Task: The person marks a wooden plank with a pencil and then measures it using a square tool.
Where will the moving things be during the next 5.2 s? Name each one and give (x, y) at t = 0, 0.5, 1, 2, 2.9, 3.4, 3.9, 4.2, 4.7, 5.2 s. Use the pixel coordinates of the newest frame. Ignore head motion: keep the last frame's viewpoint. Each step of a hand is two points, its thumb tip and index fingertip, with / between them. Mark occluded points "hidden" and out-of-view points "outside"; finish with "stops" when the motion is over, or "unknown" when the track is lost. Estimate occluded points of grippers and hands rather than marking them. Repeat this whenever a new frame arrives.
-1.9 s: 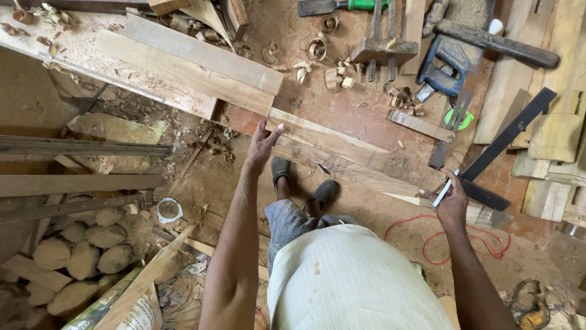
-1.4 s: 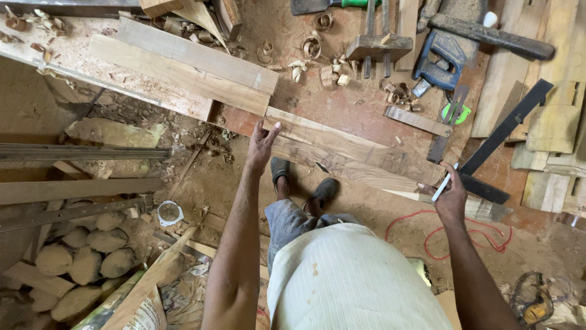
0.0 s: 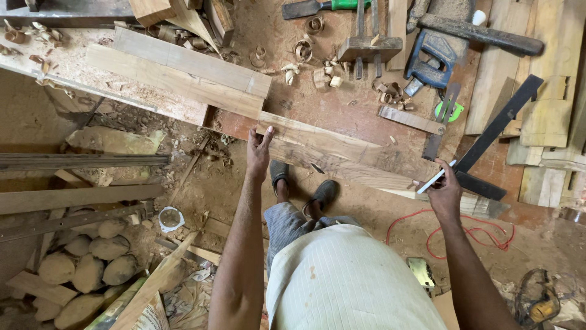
white pencil: (436, 177) (434, 178) (433, 177) (437, 190) (438, 200) (446, 207) (445, 205) (450, 202) (450, 191) (438, 194)
wooden plank with a dark square end: (343, 149) (342, 148) (342, 147) (345, 152) (345, 154) (350, 153) (349, 154) (351, 160) (352, 161) (350, 166)
left hand: (271, 130)/(257, 125) (268, 129)/(264, 123) (265, 128)/(258, 123) (264, 131)/(262, 128) (263, 134)/(263, 132) (268, 127)/(268, 127) (265, 130)/(265, 133) (264, 139)/(264, 136) (267, 141)/(264, 134) (264, 146)/(256, 138)
right hand: (414, 182)/(434, 160) (411, 184)/(432, 161) (411, 183)/(431, 160) (414, 195)/(443, 173) (424, 211)/(439, 193) (433, 216)/(447, 206) (427, 209)/(445, 202) (426, 205)/(453, 193) (423, 199)/(450, 172) (435, 196)/(437, 192)

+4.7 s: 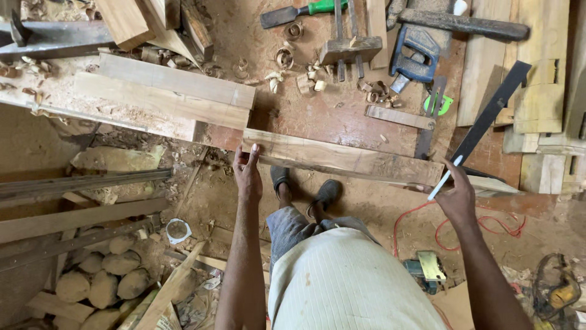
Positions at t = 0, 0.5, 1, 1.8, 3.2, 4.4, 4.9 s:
white pencil: (445, 178) (436, 183) (451, 175) (457, 168) (451, 166) (444, 172) (444, 173)
wooden plank with a dark square end: (342, 158) (342, 163) (357, 142) (358, 134) (354, 137) (347, 140) (349, 142)
long wooden plank with a tapered end: (375, 179) (376, 180) (386, 165) (381, 159) (380, 159) (382, 163) (384, 164)
left hand: (255, 146)/(253, 140) (255, 152)/(247, 144) (276, 121)/(267, 114) (277, 118)/(268, 110) (271, 122)/(270, 122) (262, 123)/(265, 124) (261, 123)/(264, 124)
right hand: (419, 188)/(444, 159) (433, 184)/(435, 180) (432, 180)/(452, 174) (435, 175)/(452, 153) (429, 172)/(450, 149) (421, 177)/(443, 157) (421, 177)/(440, 160)

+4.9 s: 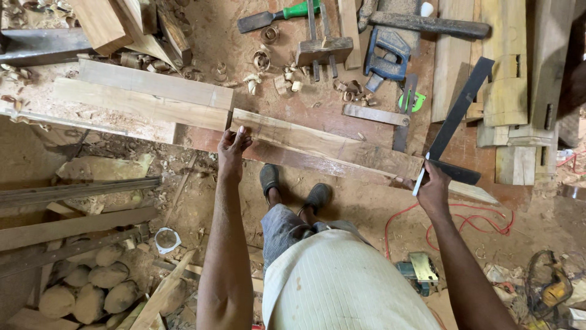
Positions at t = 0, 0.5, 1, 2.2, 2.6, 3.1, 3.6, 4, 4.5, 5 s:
white pencil: (421, 175) (421, 174) (422, 177) (422, 178) (421, 176) (419, 174) (423, 174) (406, 205) (332, 287) (384, 218)
left hand: (241, 129)/(244, 131) (241, 129)/(245, 129) (242, 130)/(245, 132) (242, 130)/(246, 133) (242, 131)/(244, 133) (241, 128)/(242, 130) (243, 126)/(243, 119) (251, 130)/(240, 105) (251, 131)/(258, 113) (249, 129)/(260, 112)
right hand: (399, 179)/(417, 163) (397, 180)/(416, 165) (399, 180)/(419, 166) (400, 183)/(423, 162) (399, 180)/(416, 164) (398, 179)/(415, 164) (394, 180)/(425, 151) (385, 197)/(405, 194) (328, 272)/(333, 275) (371, 208)/(387, 203)

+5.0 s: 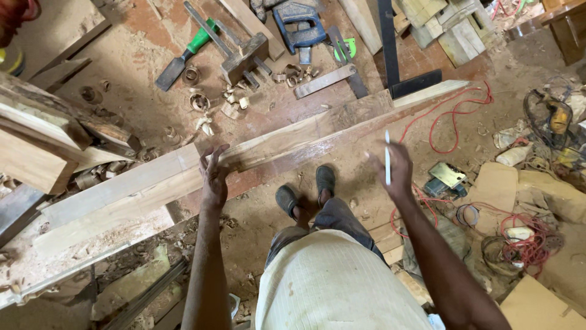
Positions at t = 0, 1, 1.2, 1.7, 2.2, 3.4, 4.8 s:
white pencil: (387, 158) (379, 89) (379, 91) (376, 103) (355, 92) (353, 104) (351, 106)
wooden plank with a dark square end: (308, 132) (307, 127) (308, 130) (302, 136) (289, 125) (298, 127) (296, 128)
left hand: (228, 167)/(227, 148) (213, 139)/(204, 138) (211, 139)/(202, 140) (218, 144)/(205, 138) (237, 167)/(214, 146) (235, 169)/(216, 145) (237, 169)/(221, 142)
right hand: (371, 157)/(380, 145) (369, 107)/(359, 99) (370, 107)/(365, 100) (363, 129)/(357, 118) (347, 121)/(337, 88) (349, 126)/(339, 96) (345, 126)/(337, 98)

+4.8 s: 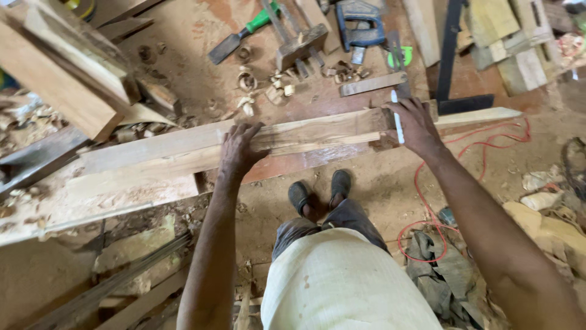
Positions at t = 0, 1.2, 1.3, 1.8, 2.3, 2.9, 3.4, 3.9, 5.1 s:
white pencil: (397, 116) (412, 118) (412, 118) (409, 116) (432, 119) (418, 166) (374, 171) (391, 185) (393, 162)
right hand: (386, 136)/(385, 106) (402, 132)/(402, 103) (400, 132)/(402, 104) (399, 133)/(399, 103) (409, 128)/(420, 100) (401, 148)/(400, 144) (364, 163)/(365, 152) (380, 161)/(378, 152) (374, 151)/(379, 148)

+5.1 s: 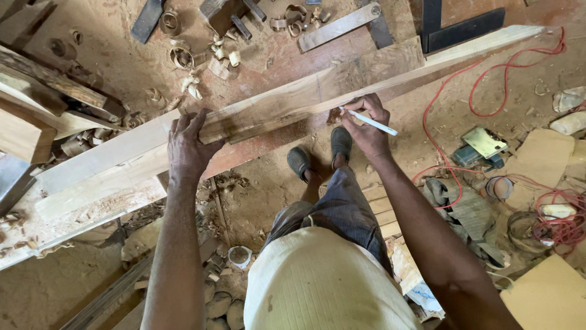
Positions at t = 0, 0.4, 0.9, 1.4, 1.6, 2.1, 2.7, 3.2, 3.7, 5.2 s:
white pencil: (368, 121) (365, 125) (362, 130) (365, 114) (365, 114) (364, 114) (364, 114) (365, 114) (366, 114) (268, 145)
right hand: (344, 112)/(349, 108) (343, 119)/(346, 115) (340, 121)/(344, 115) (342, 104)/(347, 99) (343, 104)/(347, 99) (341, 104)/(346, 98) (342, 104)/(347, 100) (341, 104)/(347, 99) (342, 106)/(346, 101) (251, 142)/(252, 135)

